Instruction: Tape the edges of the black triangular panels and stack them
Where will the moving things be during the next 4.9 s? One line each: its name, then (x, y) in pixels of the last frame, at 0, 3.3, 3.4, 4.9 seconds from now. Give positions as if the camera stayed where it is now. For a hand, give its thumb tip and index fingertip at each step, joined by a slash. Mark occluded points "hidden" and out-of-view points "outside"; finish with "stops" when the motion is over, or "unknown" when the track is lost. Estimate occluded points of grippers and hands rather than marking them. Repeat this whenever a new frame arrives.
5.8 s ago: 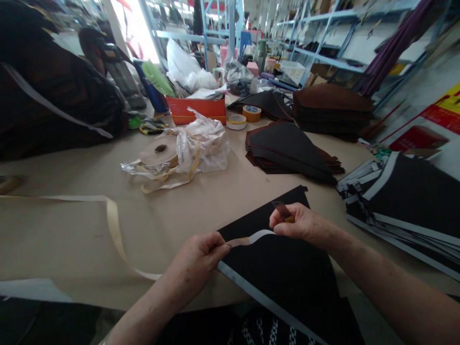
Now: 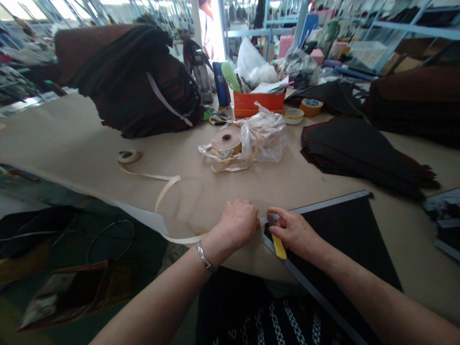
black triangular panel: (356, 147) (363, 107) (366, 105) (317, 194)
yellow utility knife: (277, 240) (382, 131) (383, 130) (365, 227)
long beige tape strip: (190, 240) hidden hidden (337, 242)
right hand: (271, 229)/(265, 214) (383, 129)/(371, 132) (380, 133)/(368, 135) (360, 240)/(364, 243)

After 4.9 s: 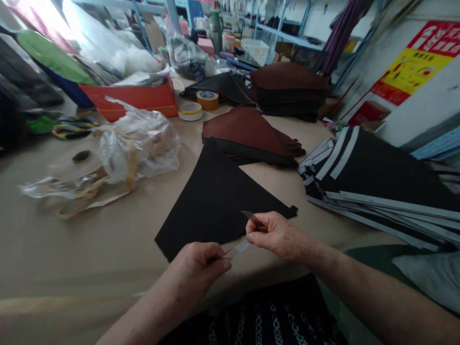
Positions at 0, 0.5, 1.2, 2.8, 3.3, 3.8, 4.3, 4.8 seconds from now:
yellow utility knife: (254, 221) (304, 200) (300, 204) (285, 200) (282, 201) (244, 224) (176, 266) (169, 256)
long beige tape strip: (236, 250) (242, 231) (244, 231) (114, 282) (86, 296) (67, 302) (53, 306) (47, 297)
left hand: (228, 261)/(215, 275) (214, 243)/(200, 262) (217, 244)/(202, 262) (4, 325)/outside outside unknown
right hand: (252, 238)/(256, 240) (298, 209)/(300, 213) (296, 209)/(299, 212) (274, 210)/(275, 208) (267, 212)/(274, 210) (245, 233)/(237, 230) (185, 270)/(171, 264) (171, 259)/(172, 266)

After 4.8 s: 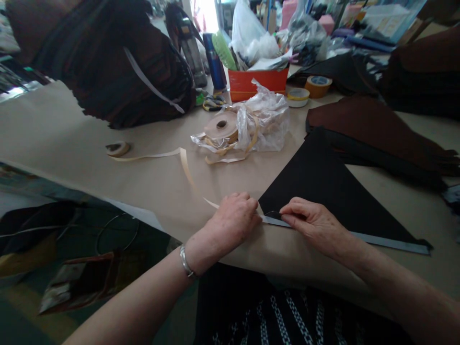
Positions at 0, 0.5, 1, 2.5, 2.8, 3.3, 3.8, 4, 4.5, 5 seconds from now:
black triangular panel: (327, 194) (327, 194) (327, 194) (315, 190) (312, 191) (332, 221) (350, 256) stops
yellow utility knife: (279, 215) (279, 238) (281, 240) (450, 241) (408, 227) (436, 286) (438, 275) (439, 269) (351, 231) (398, 173)
long beige tape strip: (210, 202) (197, 213) (192, 208) (216, 227) (223, 230) (224, 232) (321, 251) (334, 253) (325, 244) (309, 212)
left hand: (258, 217)/(253, 216) (255, 214)/(251, 215) (253, 215)/(251, 219) (281, 244)/(273, 250) (281, 242)/(273, 248) (286, 256)/(280, 262) (324, 251)/(309, 254) (335, 252)/(322, 256) (326, 249)/(319, 253) (290, 221)/(278, 232)
right hand: (282, 217)/(279, 223) (274, 225)/(273, 226) (275, 225)/(274, 225) (429, 230)/(409, 224) (407, 233)/(402, 223) (433, 307)/(409, 297) unknown

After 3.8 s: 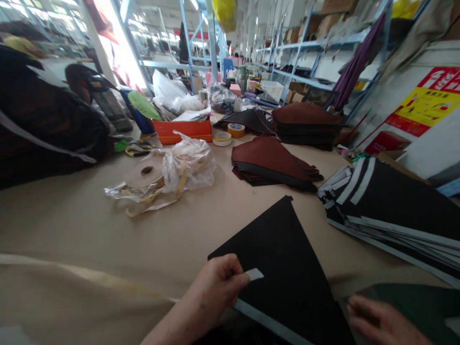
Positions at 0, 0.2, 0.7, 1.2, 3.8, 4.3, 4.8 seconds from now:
yellow utility knife: (319, 257) (316, 253) (267, 246) (293, 186) (292, 190) (290, 190) (216, 246)
long beige tape strip: (248, 276) (255, 273) (251, 267) (244, 237) (145, 337) (133, 338) hidden
left hand: (249, 276)/(239, 285) (255, 273)/(246, 282) (251, 272)/(248, 278) (223, 256)/(215, 273) unknown

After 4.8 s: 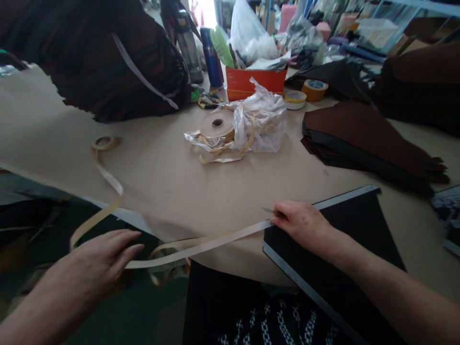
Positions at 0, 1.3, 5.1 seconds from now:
black and brown triangular panel: (363, 134) (363, 134) outside
yellow utility knife: (275, 213) (275, 248) hidden
long beige tape strip: hidden (147, 258) (272, 189)
right hand: (275, 219)/(278, 222) (272, 236)/(262, 222) outside

